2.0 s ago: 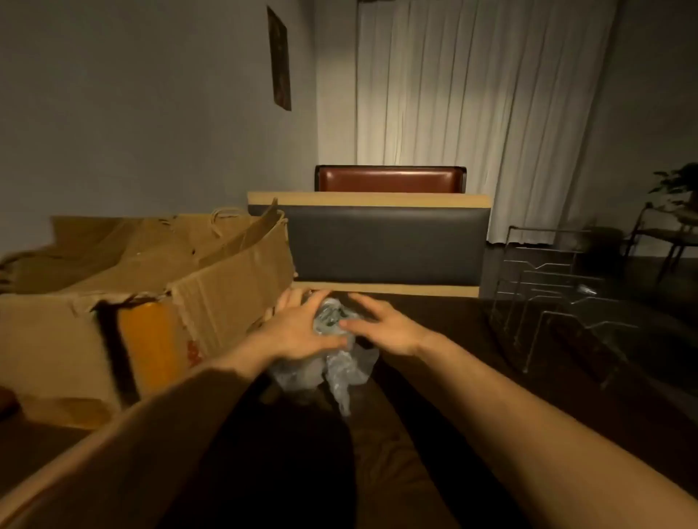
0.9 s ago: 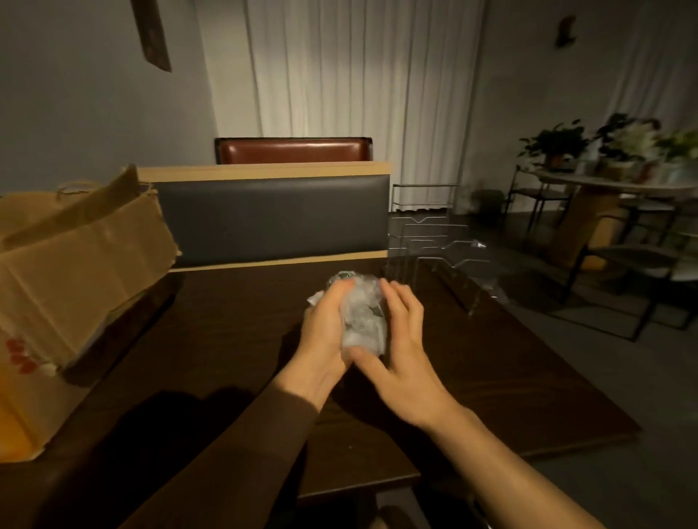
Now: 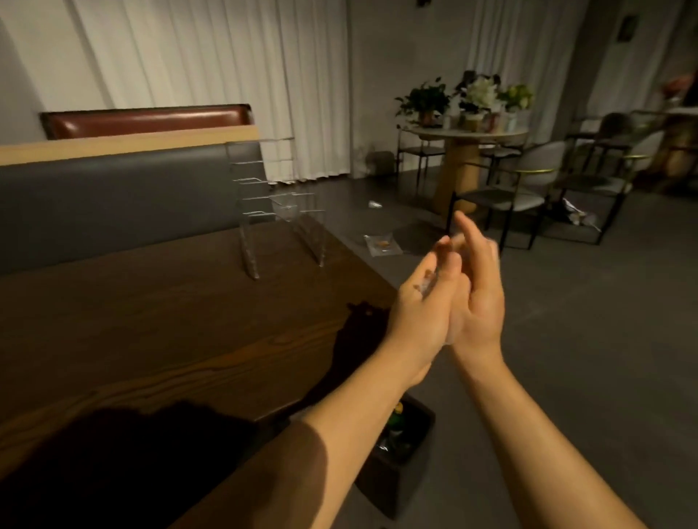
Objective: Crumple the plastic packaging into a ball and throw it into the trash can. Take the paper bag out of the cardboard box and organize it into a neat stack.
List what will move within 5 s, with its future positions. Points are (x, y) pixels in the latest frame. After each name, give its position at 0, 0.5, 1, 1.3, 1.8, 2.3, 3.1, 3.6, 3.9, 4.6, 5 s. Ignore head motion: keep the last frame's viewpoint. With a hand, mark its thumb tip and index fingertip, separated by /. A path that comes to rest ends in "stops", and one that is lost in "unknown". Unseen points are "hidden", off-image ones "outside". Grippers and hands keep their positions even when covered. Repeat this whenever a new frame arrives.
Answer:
clear plastic packaging: (438, 281) (517, 398) (437, 395) (414, 419) (410, 432) (410, 432) hidden hidden hidden hidden hidden
right hand: (450, 255)/(457, 216) (496, 405)/(488, 375) (445, 383)/(441, 382) (416, 411)/(426, 392) (510, 378)/(509, 365) (455, 201)/(447, 160) outside outside outside outside outside

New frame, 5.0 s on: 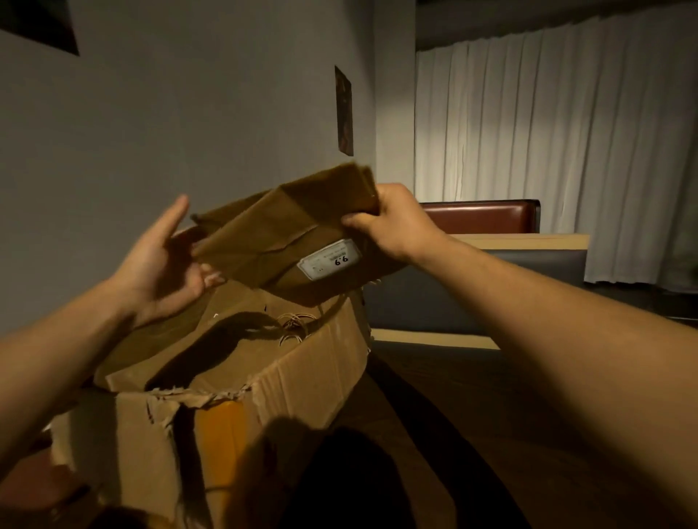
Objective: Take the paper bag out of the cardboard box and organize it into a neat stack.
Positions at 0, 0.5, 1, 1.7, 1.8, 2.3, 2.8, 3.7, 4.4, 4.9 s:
pair of large brown paper bags: (294, 238) (456, 293) (529, 428) (532, 420) (534, 420) (501, 445) (463, 393) (479, 387) (450, 400) (450, 400)
left hand: (190, 197)/(228, 227) (406, 284)/(413, 261) (533, 327)/(531, 295) (454, 407)/(445, 373) (445, 416)/(435, 368) (461, 420)/(456, 399) (442, 409)/(425, 369) (471, 415)/(459, 365) (249, 320)/(248, 269) (211, 367)/(195, 350)
right hand: (342, 215)/(337, 208) (517, 248)/(542, 190) (568, 400)/(551, 366) (607, 436)/(596, 411) (619, 424)/(615, 400) (548, 448)/(546, 422) (513, 378)/(507, 367) (490, 371)/(499, 350) (251, 285)/(258, 261) (288, 378)/(258, 372)

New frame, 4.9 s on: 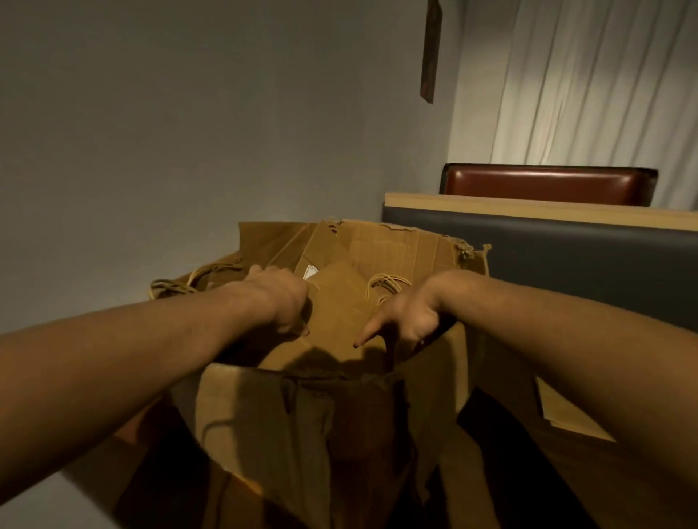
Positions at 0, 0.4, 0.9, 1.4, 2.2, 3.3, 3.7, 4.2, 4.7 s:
large brown paper bag: hidden hidden hidden hidden (365, 293) outside outside (697, 466) (666, 398)
pair of small brown paper bags: (327, 322) (322, 333) (340, 330) (349, 328) (330, 298) (644, 375) (695, 479) (616, 454) (581, 384)
left hand: (309, 327)/(290, 304) (348, 322)/(348, 282) (333, 327)/(361, 313) (360, 352)/(356, 334) (335, 292)/(333, 269) (601, 386)/(598, 353) (668, 423)/outside (587, 449)/(599, 414) (535, 362)/(538, 340)
right hand: (398, 353)/(358, 339) (378, 340)/(371, 340) (371, 318)/(367, 324) (372, 321)/(364, 315) (385, 245)/(376, 216) outside outside outside outside

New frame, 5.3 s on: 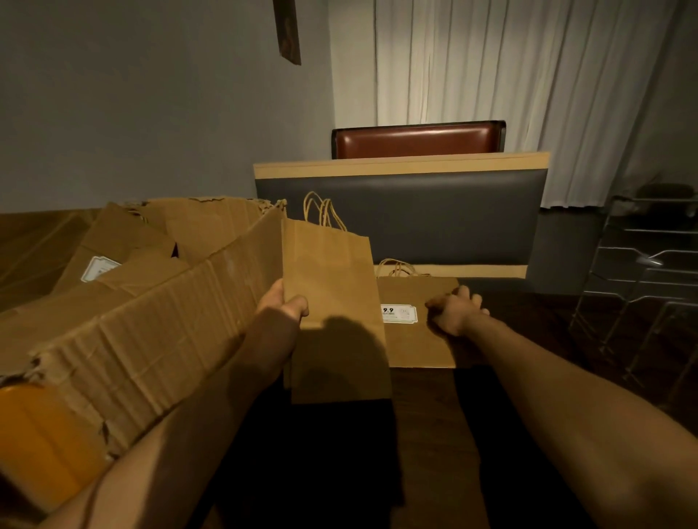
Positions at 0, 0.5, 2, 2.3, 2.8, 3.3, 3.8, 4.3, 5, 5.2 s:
large brown paper bag: (412, 322) hidden hidden (376, 347) stops
pair of small brown paper bags: (335, 314) (401, 312) (429, 371) (418, 368) (334, 439) (347, 453) stops
bunch of small brown paper bags: (131, 276) (131, 276) (131, 276) (131, 276) (131, 276) (131, 276) (131, 276) (96, 326) (99, 318) (100, 316)
left hand: (301, 311)/(312, 292) (361, 305)/(365, 289) (359, 356)/(389, 352) (406, 461)/(398, 410) (300, 506)/(299, 445) (311, 492)/(299, 387) (4, 319)/(8, 312) (104, 310)/(99, 294) (89, 277)/(87, 290) (66, 292)/(59, 289)
right hand: (433, 319)/(428, 299) (431, 314)/(423, 308) (470, 435)/(469, 392) (449, 444)/(453, 396) (355, 514)/(364, 432) (318, 498)/(323, 402) (135, 261)/(136, 261) (169, 324)/(151, 316) (163, 321)/(149, 331) (172, 322)/(155, 332)

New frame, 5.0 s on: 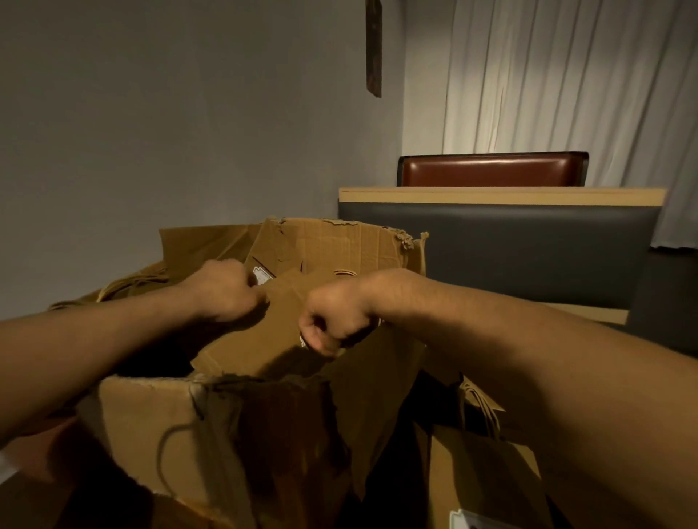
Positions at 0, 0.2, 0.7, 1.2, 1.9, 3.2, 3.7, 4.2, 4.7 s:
bunch of small brown paper bags: (267, 327) (265, 325) (277, 327) (289, 327) (282, 266) (633, 457) (694, 491) outside (672, 521)
left hand: (265, 290)/(257, 300) (239, 301)/(230, 297) (249, 317)/(269, 335) (228, 339)/(240, 335) (278, 250)/(286, 241) (567, 442)/(542, 394) (553, 408)/(574, 411) (534, 431)/(550, 429) (572, 422)/(580, 444)
right hand: (329, 337)/(318, 345) (336, 339)/(322, 347) (315, 324)/(292, 315) (305, 318)/(286, 298) (279, 194)/(269, 176) outside outside outside outside

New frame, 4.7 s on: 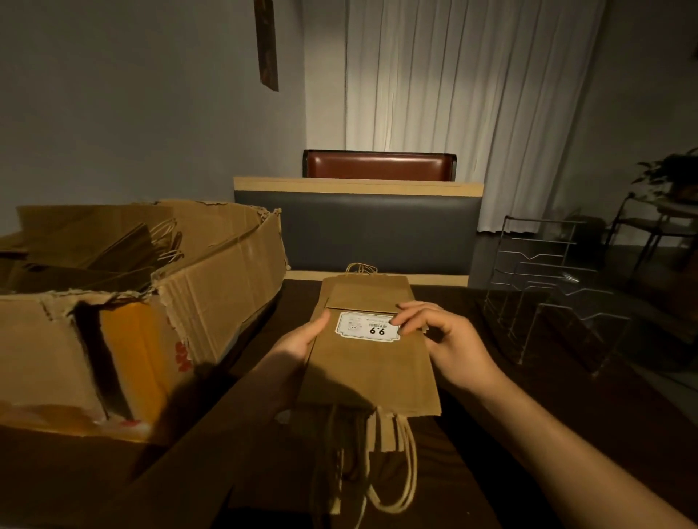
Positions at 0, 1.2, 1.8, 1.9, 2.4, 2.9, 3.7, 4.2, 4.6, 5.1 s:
bunch of small brown paper bags: (369, 349) (435, 299) (409, 319) (379, 318) (310, 425) (314, 419) (320, 407) (324, 395) stops
left hand: (334, 312)/(346, 328) (420, 332)/(391, 292) (395, 369)/(377, 306) (364, 371)/(341, 300) (277, 428)/(275, 429) (300, 515)/(313, 406) outside/(317, 409) (139, 228)/(143, 208) (54, 282)/(83, 270) (63, 290)/(73, 288)
right hand: (403, 338)/(398, 333) (457, 325)/(458, 307) (440, 336)/(446, 316) (406, 334)/(416, 313) (317, 431)/(324, 407) (345, 411)/(341, 382) (328, 345)/(335, 337) (194, 219)/(190, 199) (178, 269)/(171, 281) (211, 256)/(199, 265)

